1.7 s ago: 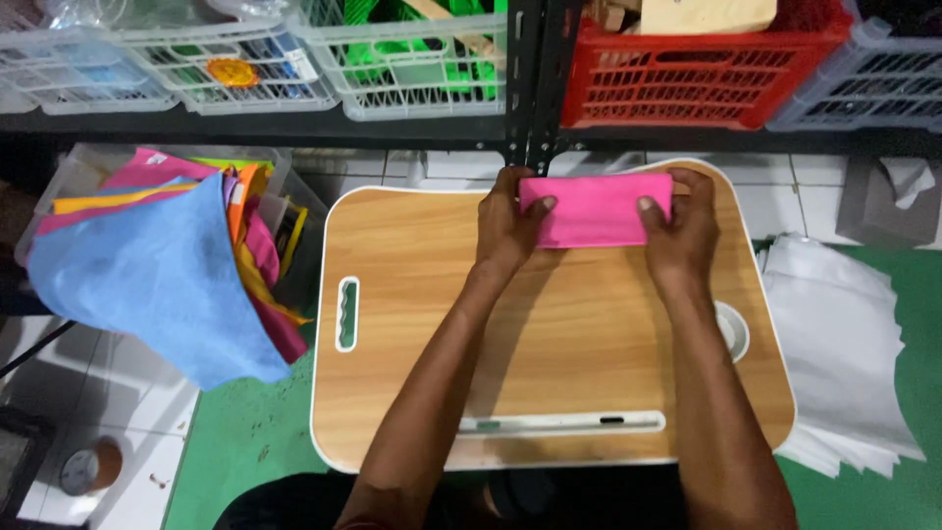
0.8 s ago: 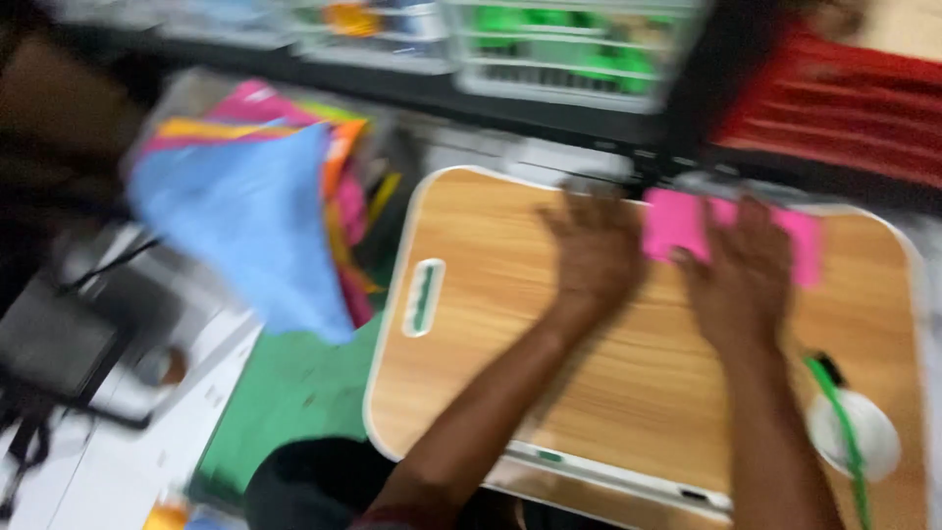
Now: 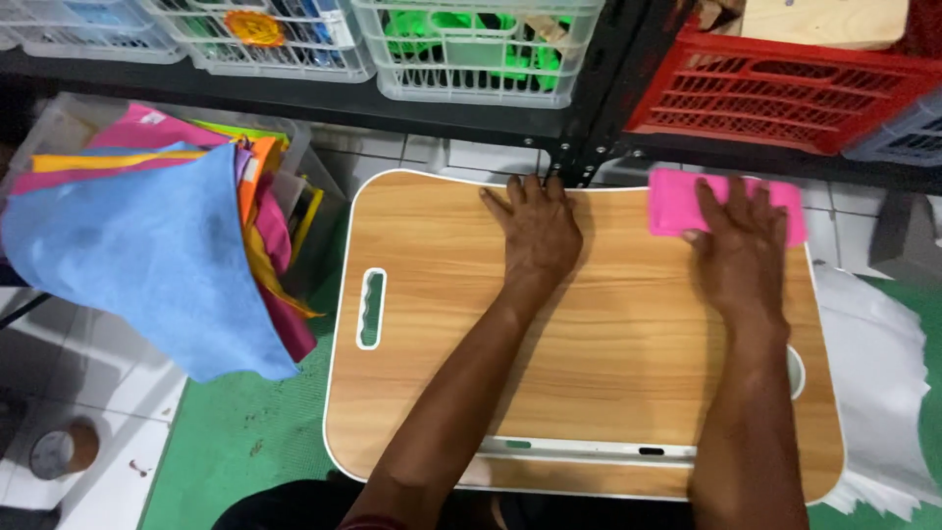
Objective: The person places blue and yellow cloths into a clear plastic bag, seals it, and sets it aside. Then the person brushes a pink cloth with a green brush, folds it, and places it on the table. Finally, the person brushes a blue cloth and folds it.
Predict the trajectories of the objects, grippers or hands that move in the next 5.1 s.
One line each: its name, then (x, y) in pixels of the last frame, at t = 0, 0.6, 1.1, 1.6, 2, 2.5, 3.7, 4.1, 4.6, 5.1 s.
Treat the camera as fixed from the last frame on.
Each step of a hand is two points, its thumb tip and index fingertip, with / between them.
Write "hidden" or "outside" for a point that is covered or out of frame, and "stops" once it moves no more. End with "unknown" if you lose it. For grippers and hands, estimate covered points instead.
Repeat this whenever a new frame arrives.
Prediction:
folded pink cloth: (726, 208) hidden hidden hidden hidden hidden (632, 336) stops
blue cloth: (147, 258) (147, 258) (163, 278) (237, 264) (215, 261) (135, 405) (532, 418) (531, 422) (520, 425) (520, 436)
green brush: hidden hidden hidden hidden hidden hidden hidden (749, 337) (505, 387) (391, 404)
left hand: (563, 203)/(551, 180) (556, 230)/(553, 202) (182, 263)/(194, 266) (50, 230)/(51, 212) (5, 218)/outside outside (355, 392)/(348, 366) (382, 419)/(383, 397) (405, 422)/(370, 372) (405, 426)/(370, 368)

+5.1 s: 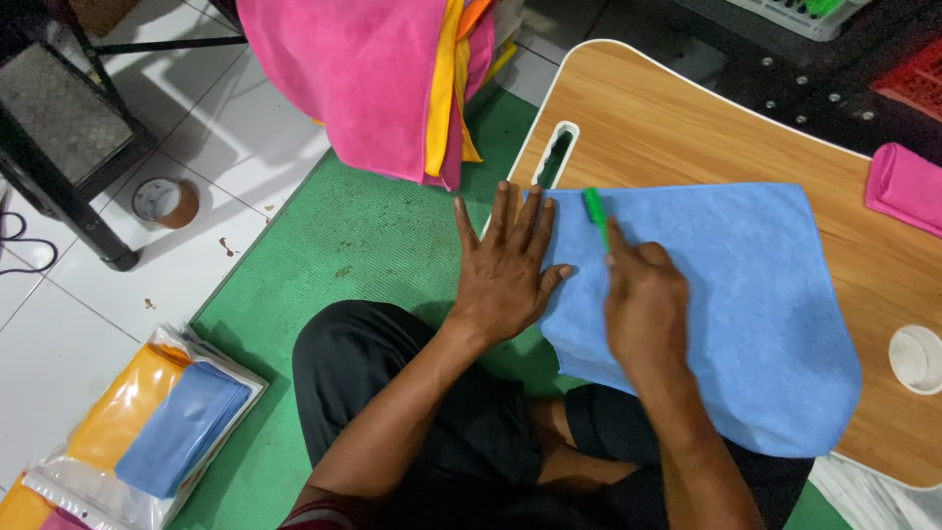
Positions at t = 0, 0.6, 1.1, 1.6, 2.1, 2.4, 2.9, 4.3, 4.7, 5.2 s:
blue cloth: (699, 306) (690, 304) (687, 300) (701, 294) (708, 307) (702, 311) (699, 285) (702, 266) (693, 271) (694, 268)
green brush: (599, 221) (851, 208) (800, 206) (685, 222) (611, 237) (860, 250) (760, 233) (676, 226) (863, 249) (879, 296)
left hand: (573, 263)/(552, 201) (565, 267)/(547, 199) (577, 272)/(548, 200) (585, 280)/(546, 199) (581, 284)/(544, 204) (582, 282)/(562, 200) (692, 240)/(693, 176) (632, 261)/(614, 192) stops
right hand: (611, 262)/(607, 222) (856, 221)/(862, 234) (810, 234)/(816, 243) (712, 271)/(709, 239) (651, 293)/(640, 245) (851, 298)/(860, 254) (772, 279)/(773, 239) (708, 291)/(698, 239) (864, 267)/(863, 276) (881, 354)/(877, 316)

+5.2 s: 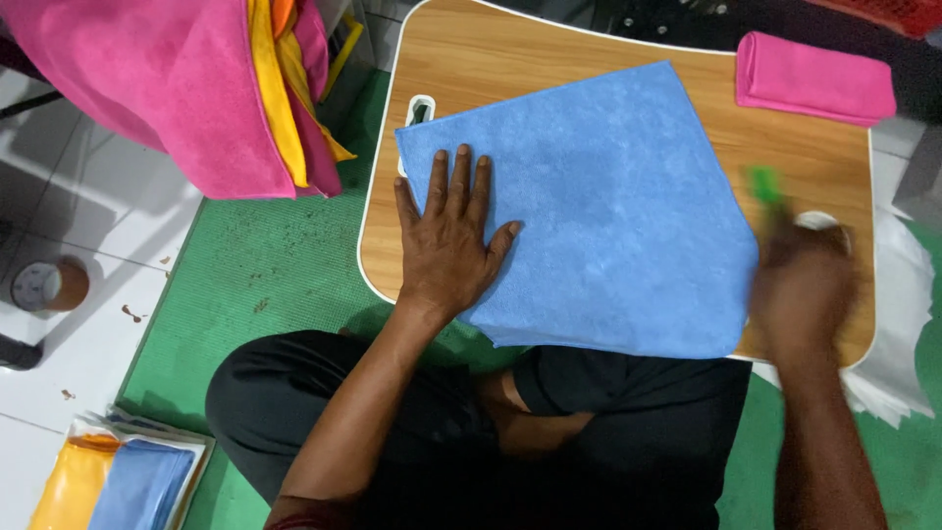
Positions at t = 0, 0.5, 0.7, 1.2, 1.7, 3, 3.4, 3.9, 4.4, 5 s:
blue cloth: (581, 213) (589, 218) (586, 214) (590, 213) (592, 213) (587, 187) stops
green brush: (768, 191) (785, 208) (822, 221) (806, 254) (636, 211) (697, 204) (597, 192) (544, 207) (538, 236) (561, 233)
left hand: (519, 223)/(485, 158) (519, 222)/(486, 157) (520, 222)/(487, 157) (521, 223)/(486, 155) (533, 244)/(518, 177) (595, 164)/(592, 96) (534, 243)/(514, 177) stops
right hand: (781, 248)/(771, 211) (742, 249)/(757, 248) (768, 271)/(783, 248) (779, 283)/(790, 291) (668, 257)/(656, 222) (705, 272)/(713, 208) (636, 249)/(640, 232) (600, 259)/(577, 211) (593, 278)/(577, 236) (617, 286)/(597, 233)

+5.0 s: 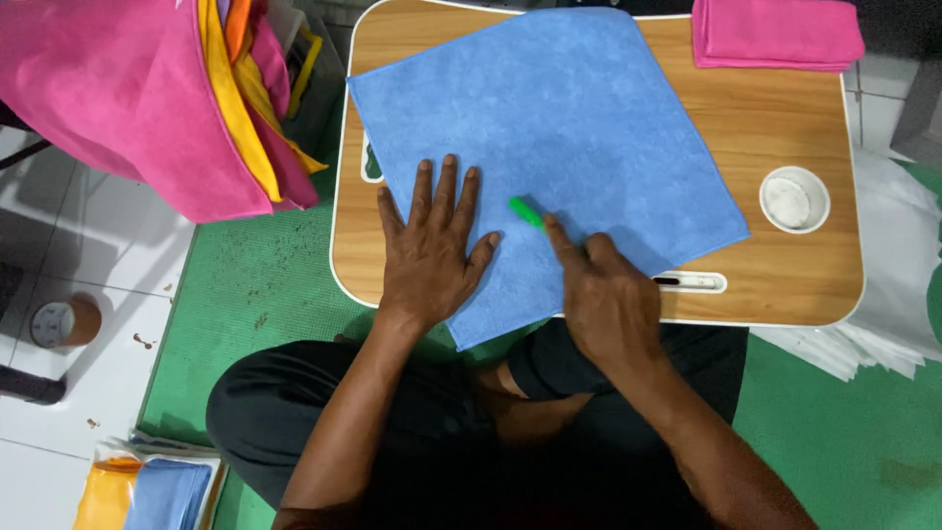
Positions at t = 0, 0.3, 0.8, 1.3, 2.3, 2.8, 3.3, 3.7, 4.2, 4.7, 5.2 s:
blue cloth: (545, 166) (540, 167) (537, 159) (539, 163) (549, 154) (545, 165) (472, 170) (471, 150) (462, 145) (474, 147) (489, 167)
green brush: (531, 215) (739, 174) (751, 182) (753, 231) (718, 226) (659, 289) (415, 231) (428, 160) outside (447, 143) (556, 150)
left hand: (498, 233)/(475, 168) (497, 234)/(474, 170) (545, 261)/(520, 189) (547, 264)/(523, 191) (531, 262)/(511, 184) (456, 118)/(440, 61) (397, 298)/(385, 265) (422, 315)/(394, 264) (406, 302)/(395, 264) (403, 315)/(398, 269) (385, 304)/(391, 277)
right hand: (592, 261)/(567, 210) (746, 231)/(740, 179) (769, 240)/(764, 203) (779, 291)/(777, 240) (732, 256)/(735, 237) (668, 309)/(652, 286) (458, 245)/(418, 219) (479, 156)/(432, 144) outside (496, 134)/(453, 122) (562, 185)/(568, 151)

